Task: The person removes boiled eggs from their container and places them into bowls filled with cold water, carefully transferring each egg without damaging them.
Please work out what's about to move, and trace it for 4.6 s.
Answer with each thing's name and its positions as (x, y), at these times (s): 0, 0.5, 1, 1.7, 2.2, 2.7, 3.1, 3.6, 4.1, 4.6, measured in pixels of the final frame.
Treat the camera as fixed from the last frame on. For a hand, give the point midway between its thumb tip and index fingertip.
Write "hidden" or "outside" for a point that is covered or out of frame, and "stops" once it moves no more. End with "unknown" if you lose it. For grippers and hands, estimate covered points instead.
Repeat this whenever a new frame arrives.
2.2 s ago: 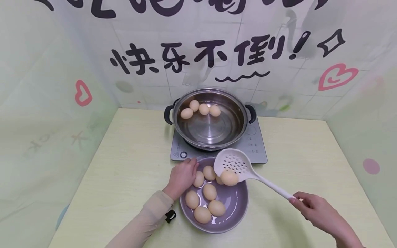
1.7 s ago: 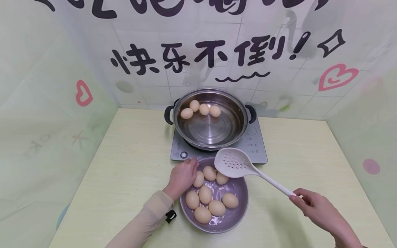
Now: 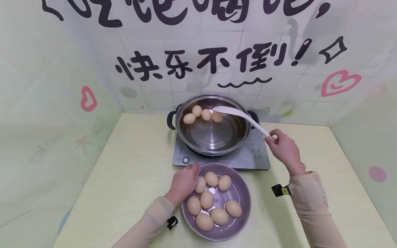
white slotted spoon: (243, 114) (239, 120) (234, 127) (229, 139) (227, 142) (225, 141) stops
brown egg: (216, 116) (215, 123) (215, 131) (210, 146) (209, 147) (206, 145) (203, 143) (202, 143) (202, 143) (201, 139)
right hand: (262, 137) (260, 141) (258, 147) (254, 155) (254, 158) (255, 158) (254, 157) (254, 157) (254, 155) (254, 154)

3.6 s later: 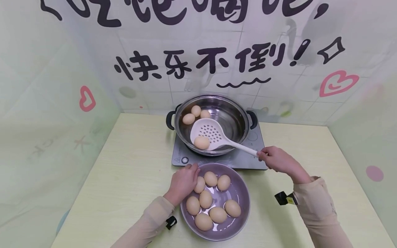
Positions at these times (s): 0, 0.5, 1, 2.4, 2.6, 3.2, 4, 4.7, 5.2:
white slotted spoon: (225, 141) (224, 141) (224, 139) (248, 157) (251, 164) (251, 177) (245, 181) (244, 180) (243, 176)
brown egg: (202, 143) (201, 143) (201, 139) (223, 157) (225, 163) (226, 178) (222, 185) (222, 190) (218, 197)
right hand: (253, 157) (253, 155) (253, 153) (286, 179) (289, 187) (291, 201) (282, 204) (280, 201) (281, 196)

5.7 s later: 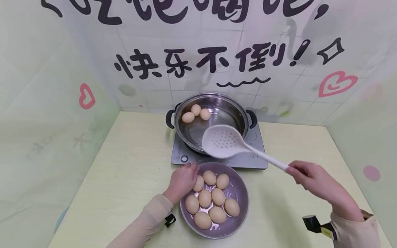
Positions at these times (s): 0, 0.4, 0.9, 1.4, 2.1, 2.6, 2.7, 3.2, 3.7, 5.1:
white slotted spoon: (243, 146) (238, 118) (233, 111) (229, 113) (223, 123) (221, 130) (221, 132) (220, 139) (220, 140) (240, 143)
brown egg: (205, 114) (205, 114) (205, 114) (205, 115) (201, 127) (201, 134) (201, 137) (202, 144) (200, 141) (215, 141)
right hand: (281, 171) (266, 143) (252, 132) (248, 132) (245, 141) (245, 148) (245, 150) (246, 157) (249, 158) (271, 166)

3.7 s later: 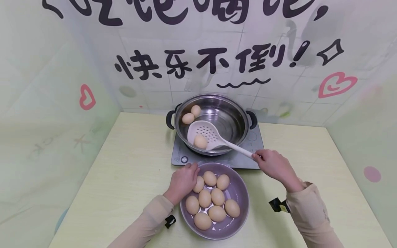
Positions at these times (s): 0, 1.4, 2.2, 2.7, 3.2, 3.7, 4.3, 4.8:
white slotted spoon: (220, 141) (240, 144) (260, 178) (263, 182) (262, 178) (262, 162) (231, 118) (217, 113)
brown egg: (200, 142) (216, 142) (235, 174) (236, 182) (232, 194) stops
right hand: (249, 159) (272, 167) (295, 210) (299, 215) (300, 211) (297, 191) (256, 142) (237, 136)

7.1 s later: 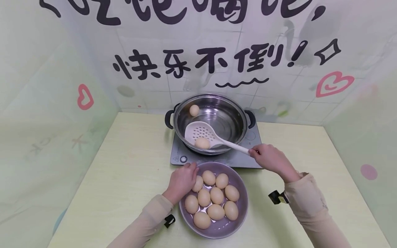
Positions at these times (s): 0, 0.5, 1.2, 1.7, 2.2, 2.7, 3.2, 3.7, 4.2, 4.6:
white slotted spoon: (218, 140) (220, 138) (236, 141) (240, 168) (243, 190) (243, 194) (244, 174) (238, 118) (228, 108) (220, 110)
brown egg: (202, 143) (201, 140) (215, 143) (220, 170) (224, 194) (225, 208) (223, 223) stops
right hand: (245, 154) (247, 152) (266, 162) (279, 192) (286, 214) (285, 214) (286, 196) (263, 147) (244, 131) (235, 131)

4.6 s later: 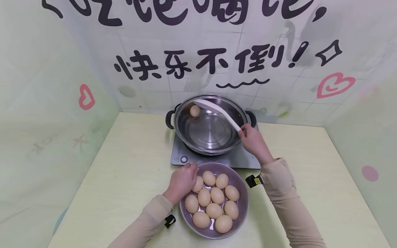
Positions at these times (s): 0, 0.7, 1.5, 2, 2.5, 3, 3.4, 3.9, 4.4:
white slotted spoon: (221, 110) (208, 120) (209, 136) (220, 142) (222, 141) (224, 139) (229, 136) (238, 163) (238, 191)
brown egg: (195, 111) (186, 123) (196, 142) (205, 143) (206, 143) (206, 142) (211, 138) (217, 166) (218, 199)
right hand: (235, 131) (227, 141) (233, 161) (247, 161) (251, 158) (252, 157) (259, 158) (274, 188) (277, 215)

